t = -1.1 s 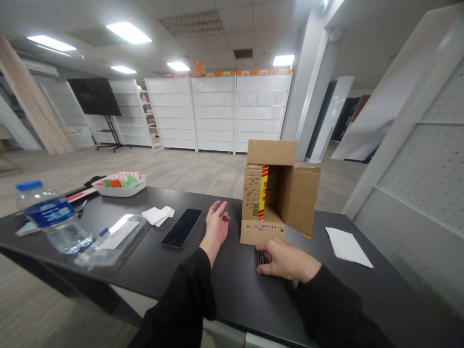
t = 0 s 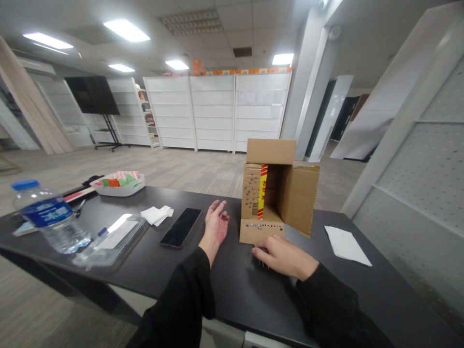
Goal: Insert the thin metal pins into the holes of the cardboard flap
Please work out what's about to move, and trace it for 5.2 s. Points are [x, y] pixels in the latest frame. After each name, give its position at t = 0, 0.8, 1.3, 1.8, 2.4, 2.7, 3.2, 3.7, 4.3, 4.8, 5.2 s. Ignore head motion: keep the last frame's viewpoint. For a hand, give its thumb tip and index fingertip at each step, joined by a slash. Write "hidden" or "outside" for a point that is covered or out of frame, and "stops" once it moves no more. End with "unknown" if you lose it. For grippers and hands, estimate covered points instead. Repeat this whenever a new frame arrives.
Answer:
right hand: [254, 250]/[264, 263] [256, 241]/[263, 255] [260, 231]/[261, 241] [268, 222]/[264, 227] [268, 223]/[263, 226] [266, 224]/[261, 225] [265, 224]/[260, 225] [264, 225]/[259, 225] [264, 226]/[259, 226] [264, 227]/[262, 226] [266, 229]/[264, 228]

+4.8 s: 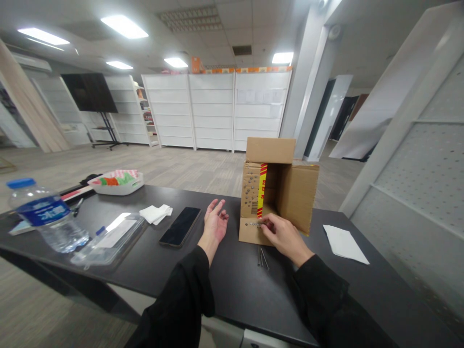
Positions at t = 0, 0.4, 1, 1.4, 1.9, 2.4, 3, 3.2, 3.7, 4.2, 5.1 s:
right hand: [263, 226]/[261, 224] [265, 228]/[263, 227] [266, 230]/[263, 228] [264, 245]/[261, 242] [263, 254]/[260, 249] [258, 252]/[259, 248] [253, 256]/[252, 253] [251, 256]/[251, 252] [251, 263]/[254, 252] [253, 271]/[251, 254] [254, 266]/[252, 254]

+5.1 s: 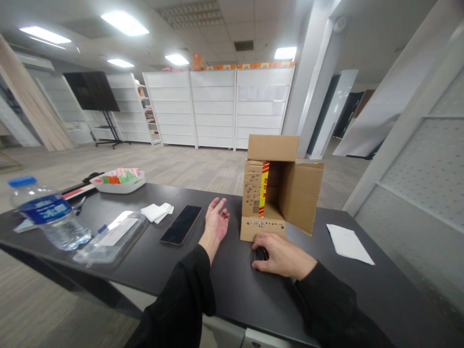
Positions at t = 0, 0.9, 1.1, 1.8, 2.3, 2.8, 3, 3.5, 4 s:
thin metal pin: hidden hidden [258, 231] [266, 219] [266, 220] [262, 222] stops
right hand: [256, 265]/[254, 254] [256, 238]/[257, 248] [258, 233]/[260, 244] [274, 216]/[270, 221] [272, 217]/[268, 222] [267, 224]/[263, 226] [266, 224]/[263, 225] [267, 224]/[265, 226] [269, 223]/[267, 226]

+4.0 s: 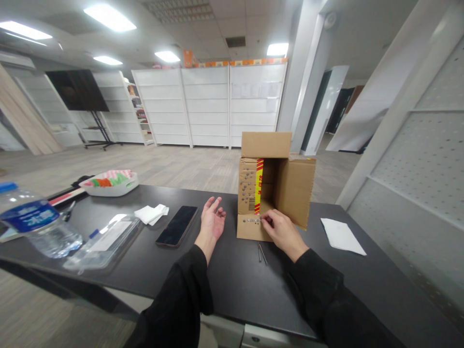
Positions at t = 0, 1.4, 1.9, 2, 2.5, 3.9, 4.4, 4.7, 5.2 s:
thin metal pin: [260, 253] [256, 255] hidden hidden hidden [266, 216] [264, 217] stops
right hand: [265, 220]/[263, 223] [262, 252]/[256, 254] [258, 253]/[255, 256] [257, 252]/[254, 256] [256, 248]/[252, 248] [270, 217]/[266, 212] [269, 217]/[264, 216] [268, 218]/[262, 215] [266, 220]/[260, 219]

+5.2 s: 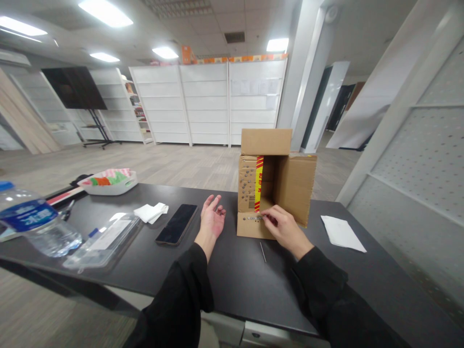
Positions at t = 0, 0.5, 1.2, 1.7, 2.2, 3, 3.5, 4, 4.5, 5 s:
thin metal pin: [263, 252] [263, 252] [263, 252] [263, 252] [263, 252] [262, 253] [258, 254] [256, 253] [259, 241] [260, 227]
right hand: [266, 218]/[260, 217] [265, 219]/[260, 220] [267, 219]/[263, 220] [268, 220]/[263, 220] [267, 240]/[261, 236] [265, 258]/[267, 256] [267, 259]/[265, 255] [266, 258]/[265, 255] [265, 245]/[265, 243] [264, 231]/[264, 229]

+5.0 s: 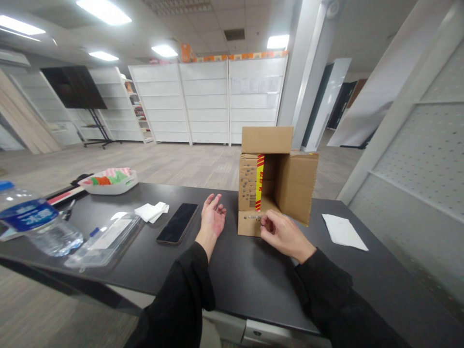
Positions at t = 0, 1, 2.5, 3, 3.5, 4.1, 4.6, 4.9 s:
thin metal pin: [261, 226] [272, 209] [271, 213] [267, 215] [265, 218] [268, 218] hidden hidden
right hand: [264, 229]/[265, 228] [272, 208]/[270, 209] [275, 208]/[271, 208] [270, 212]/[267, 214] [268, 217]/[263, 220] [273, 217]/[271, 218] [261, 230]/[260, 232] [246, 244]/[248, 246]

